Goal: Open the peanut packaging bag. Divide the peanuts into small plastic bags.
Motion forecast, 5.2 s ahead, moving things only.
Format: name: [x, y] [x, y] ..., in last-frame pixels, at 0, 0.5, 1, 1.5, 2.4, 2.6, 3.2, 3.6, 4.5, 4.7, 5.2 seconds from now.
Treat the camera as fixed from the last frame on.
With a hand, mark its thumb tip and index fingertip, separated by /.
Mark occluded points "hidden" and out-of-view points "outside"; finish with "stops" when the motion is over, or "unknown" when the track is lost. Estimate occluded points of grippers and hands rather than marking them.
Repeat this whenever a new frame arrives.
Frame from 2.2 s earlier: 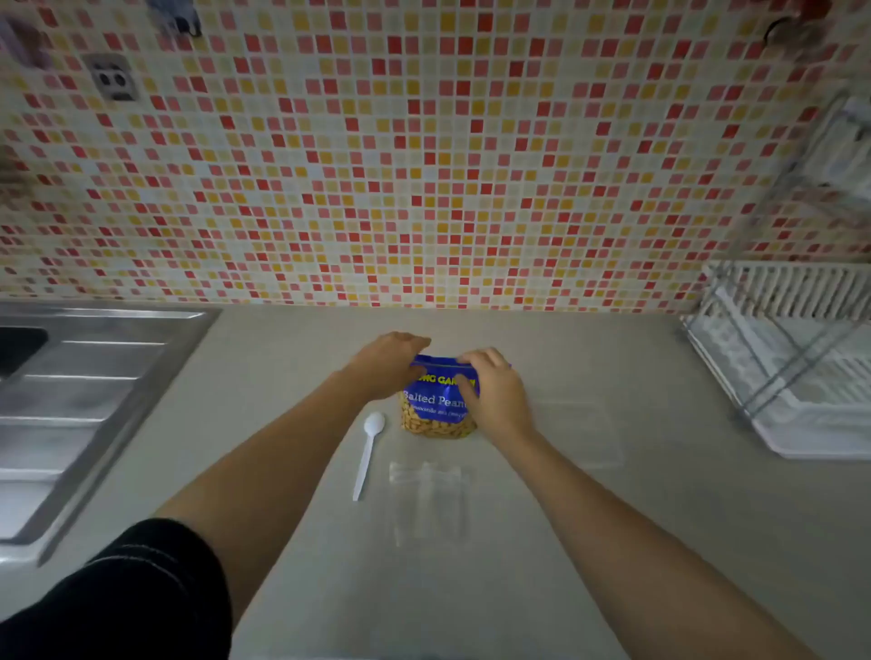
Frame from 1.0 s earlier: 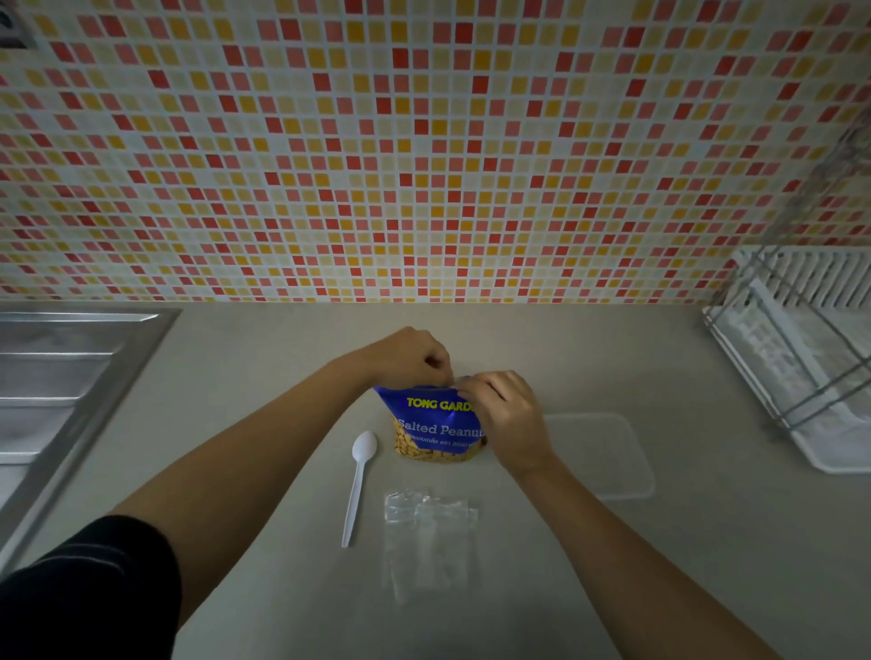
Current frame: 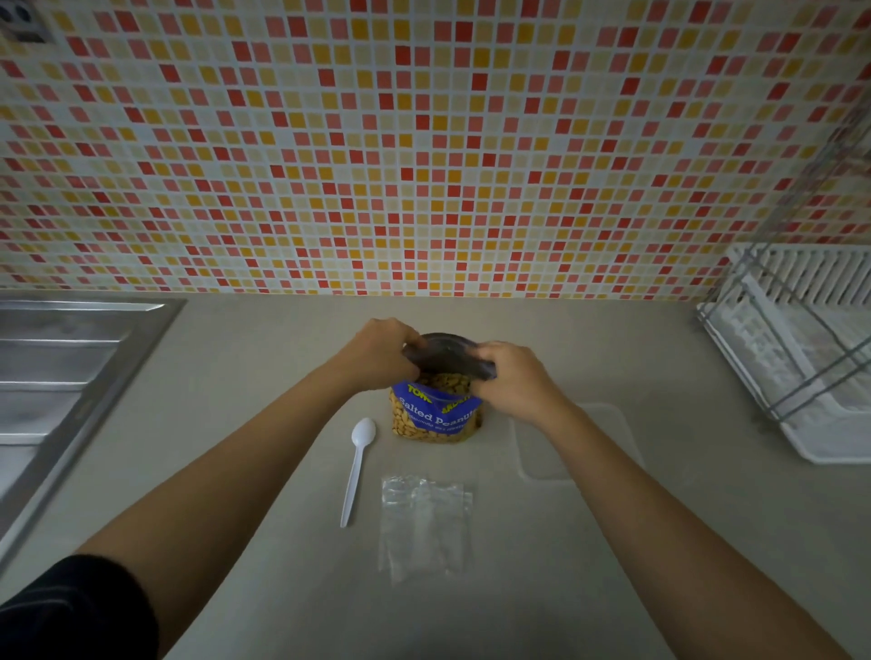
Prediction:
white plastic spoon: [357, 467] [357, 467] [357, 467] [357, 467] [357, 467] [357, 467] [357, 467] [357, 467] [357, 467] [357, 474] [352, 413]
small clear zip bag: hidden hidden hidden [429, 525] [444, 505] [452, 513] [452, 501] [461, 501] [472, 489] [478, 489] [491, 481]
left hand: [413, 363]/[426, 342] [416, 373]/[427, 338] [404, 442]/[407, 434] [432, 501]/[410, 495] [416, 487]/[412, 462] [411, 479]/[419, 469] [422, 498]/[423, 459] [437, 490]/[421, 424] [356, 467]/[346, 468] [350, 492]/[337, 497] [328, 441]/[337, 439]
right hand: [474, 385]/[455, 360] [464, 392]/[465, 340] [466, 444]/[468, 438] [479, 550]/[490, 511] [460, 508]/[474, 485] [469, 502]/[484, 478] [481, 495]/[502, 459] [430, 545]/[451, 456] [445, 504]/[465, 447] [447, 506]/[467, 444] [457, 497]/[480, 435]

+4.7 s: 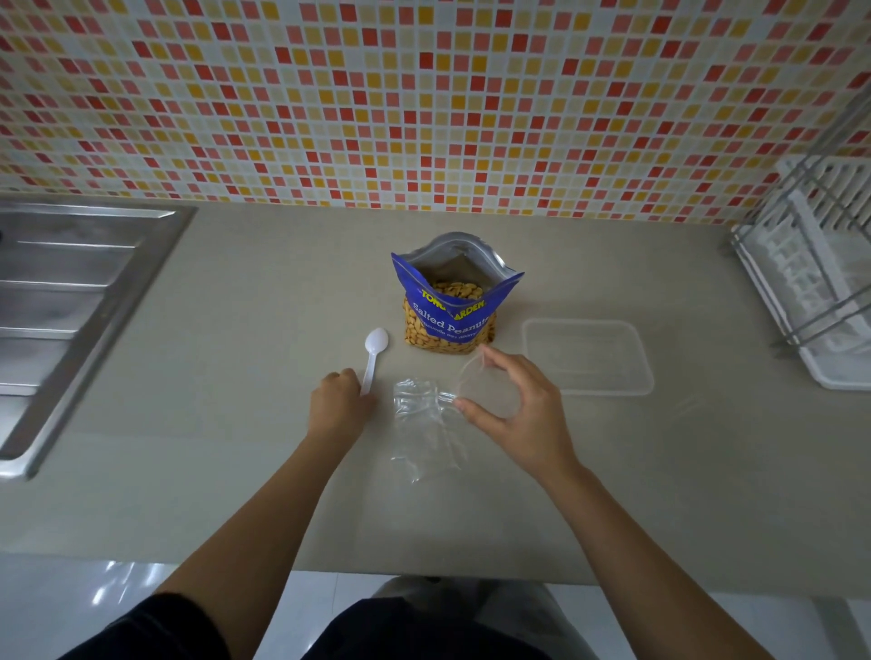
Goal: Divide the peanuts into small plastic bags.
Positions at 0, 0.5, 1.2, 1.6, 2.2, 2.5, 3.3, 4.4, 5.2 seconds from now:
white plastic spoon: [370, 369] [371, 294] [430, 231] [446, 233] [466, 181] [445, 148] [440, 224] [438, 218] [405, 170]
small clear zip bag: [487, 385] [501, 379] [505, 304] [509, 303] [512, 284] [505, 282] [509, 284] [508, 283] [491, 272]
left hand: [364, 392]/[351, 396] [342, 336]/[351, 334] [363, 205]/[381, 223] [386, 206]/[400, 220] [436, 214]/[446, 217] [414, 189]/[425, 197] [415, 226]/[409, 249] [401, 213]/[411, 233] [354, 172]/[366, 184]
right hand: [457, 398]/[479, 344] [467, 391]/[492, 336] [471, 314]/[497, 257] [462, 313]/[488, 259] [473, 284]/[492, 252] [466, 283]/[484, 248] [477, 290]/[494, 251] [477, 293]/[493, 254] [461, 287]/[482, 242]

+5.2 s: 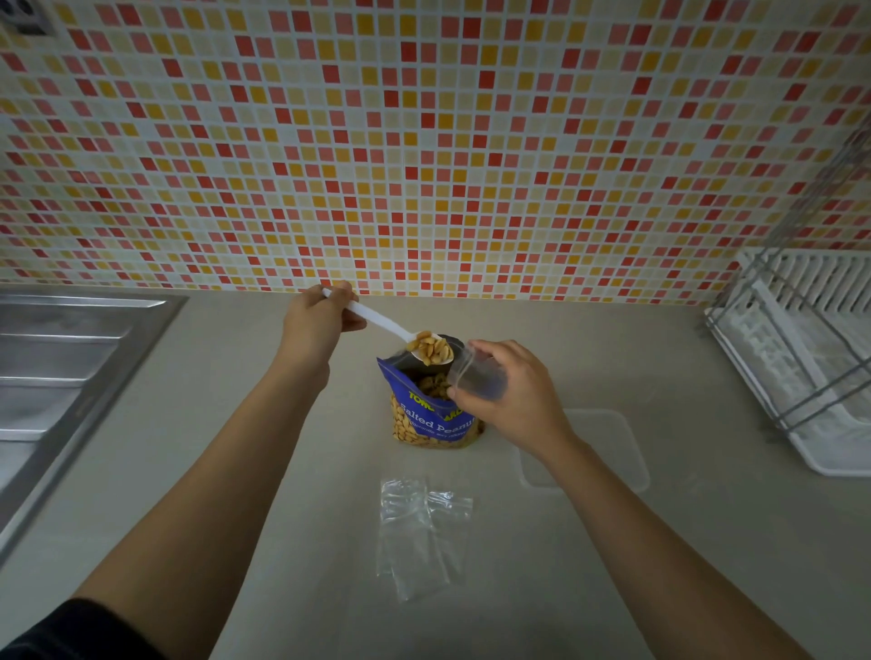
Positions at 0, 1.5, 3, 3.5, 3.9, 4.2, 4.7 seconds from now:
white plastic spoon: [388, 325] hidden [404, 310] [434, 284] [418, 364] [408, 361] [389, 357]
small clear zip bag: [478, 374] [493, 376] [474, 367] [468, 361] [502, 386] [533, 408] [627, 475]
left hand: [342, 283]/[354, 291] [420, 344]/[408, 362] [369, 253]/[383, 272] [431, 220]/[427, 251] [413, 330]/[406, 333] [454, 381]/[450, 359] [627, 498]/[622, 505]
right hand: [448, 391]/[467, 344] [468, 374]/[489, 344] [440, 374]/[461, 335] [440, 361]/[463, 326] [473, 370]/[498, 342] [520, 377]/[547, 360] [641, 448]/[652, 446]

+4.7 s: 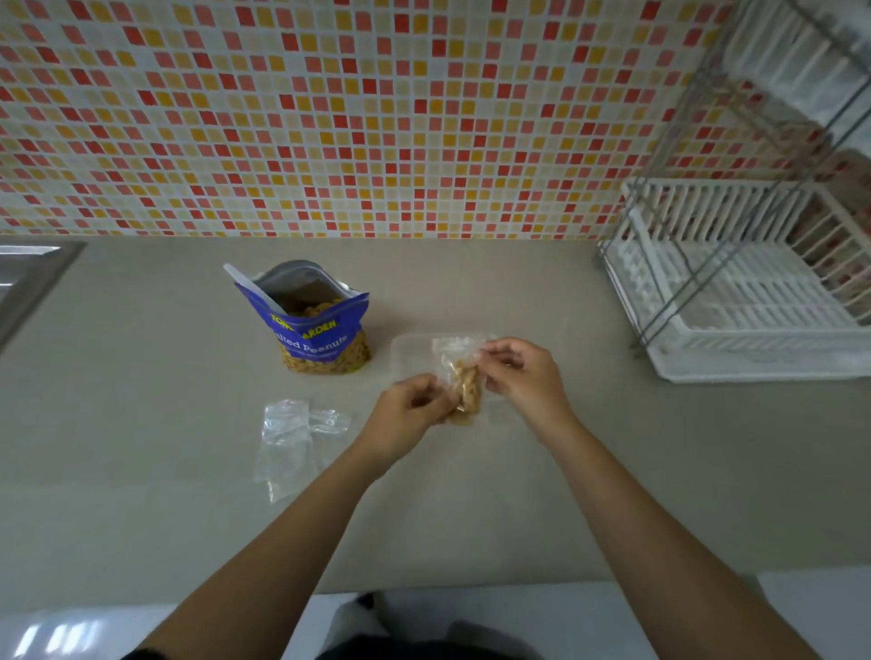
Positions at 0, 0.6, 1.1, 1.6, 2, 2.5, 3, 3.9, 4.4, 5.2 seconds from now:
small clear zip bag: [461, 378] [508, 459] [482, 465] [461, 463] stops
small clear zip bag: [290, 449] [290, 449] [290, 449] [294, 439] [293, 451] [276, 423] [278, 368] [291, 332] [286, 306] [297, 298]
left hand: [457, 397]/[454, 403] [484, 471]/[477, 438] [441, 461]/[440, 442] [285, 446]/[286, 419] [279, 426]/[284, 418] [247, 405]/[259, 390] [252, 368]/[249, 367] [242, 317]/[258, 307] [260, 290]/[245, 244] [253, 260]/[241, 248]
right hand: [475, 354]/[481, 351] [508, 443]/[513, 424] [486, 448]/[478, 435] [353, 486]/[373, 454] [347, 481]/[372, 437] [309, 423]/[333, 390] [313, 373]/[317, 372] [327, 328]/[344, 296] [253, 339]/[282, 258] [270, 310]/[293, 273]

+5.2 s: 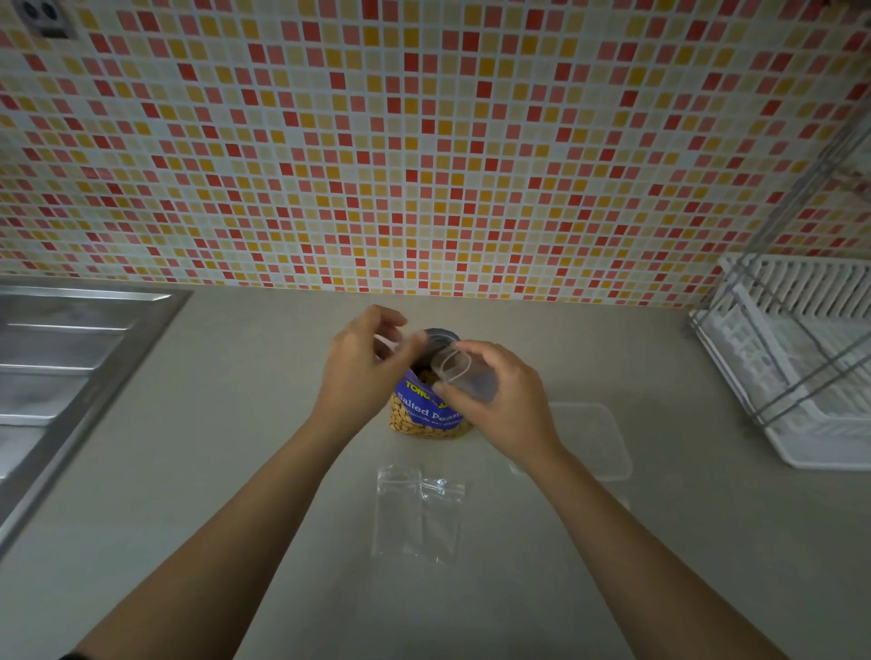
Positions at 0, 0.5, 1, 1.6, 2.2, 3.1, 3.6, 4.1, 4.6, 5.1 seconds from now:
white plastic spoon: [386, 342] [426, 368] [434, 365] [421, 356] [388, 311] [408, 363] [396, 344] [392, 309] [394, 272] [391, 313]
small clear zip bag: [467, 374] [487, 368] [500, 362] [502, 364] [467, 358] [482, 355] [485, 361] [467, 358] [472, 358] [510, 397]
left hand: [419, 333]/[401, 319] [425, 334]/[418, 343] [439, 340]/[438, 333] [393, 317]/[400, 336] [348, 268]/[356, 278] [400, 328]/[396, 355] [360, 304]/[372, 317] [357, 263]/[369, 276] [367, 209]/[377, 237] [412, 337]/[405, 323]
right hand: [436, 384]/[453, 346] [461, 370]/[472, 357] [471, 366]/[480, 352] [474, 366]/[486, 352] [438, 372]/[458, 335] [450, 352]/[474, 334] [455, 370]/[479, 335] [437, 369]/[460, 335] [444, 360]/[468, 328] [523, 384]/[525, 361]

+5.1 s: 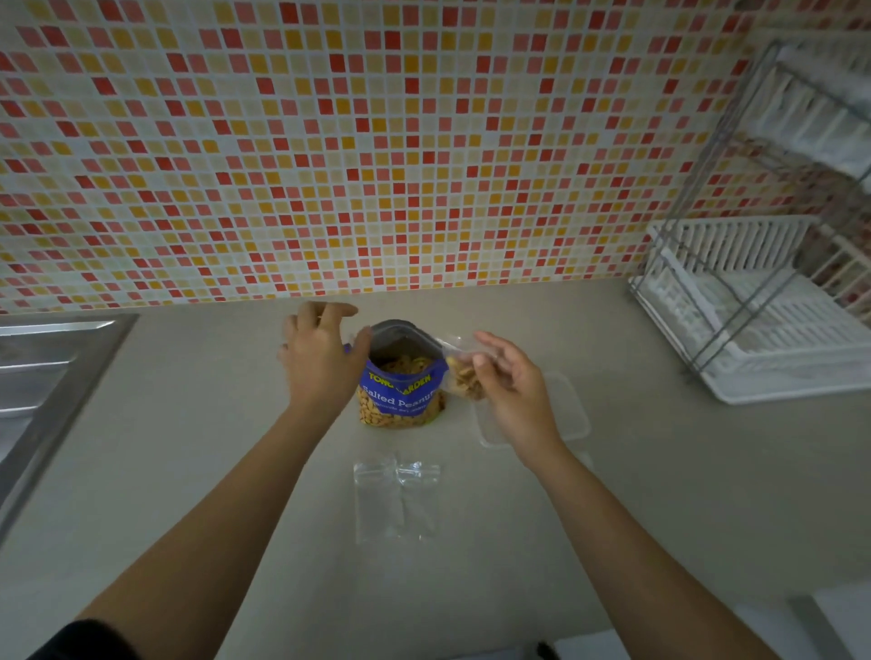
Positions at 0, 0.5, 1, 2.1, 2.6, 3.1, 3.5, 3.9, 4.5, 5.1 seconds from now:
white plastic spoon: [346, 307] [348, 342] [348, 342] [348, 342] [348, 342] [348, 342] [348, 342] [348, 342] [348, 342] [378, 353]
small clear zip bag: [465, 369] [558, 424] [581, 492] [536, 509] stops
small clear zip bag: [419, 499] [419, 499] [419, 499] [415, 496] [405, 490] [407, 469] [414, 457] [417, 442] [425, 426] [449, 369]
left hand: [369, 327]/[361, 315] [513, 434]/[511, 416] [537, 508]/[531, 479] [381, 506]/[381, 484] [385, 471]/[391, 457] [393, 472]/[401, 453] [369, 451]/[380, 442] [380, 440]/[385, 413] [396, 416]/[391, 396] [380, 336]/[371, 343]
right hand: [478, 358]/[477, 336] [537, 399]/[544, 400] [556, 470]/[558, 467] [430, 482]/[425, 462] [417, 466]/[422, 440] [415, 450]/[420, 424] [428, 454]/[446, 414] [391, 486]/[409, 408] [397, 443]/[409, 399] [420, 379]/[437, 343]

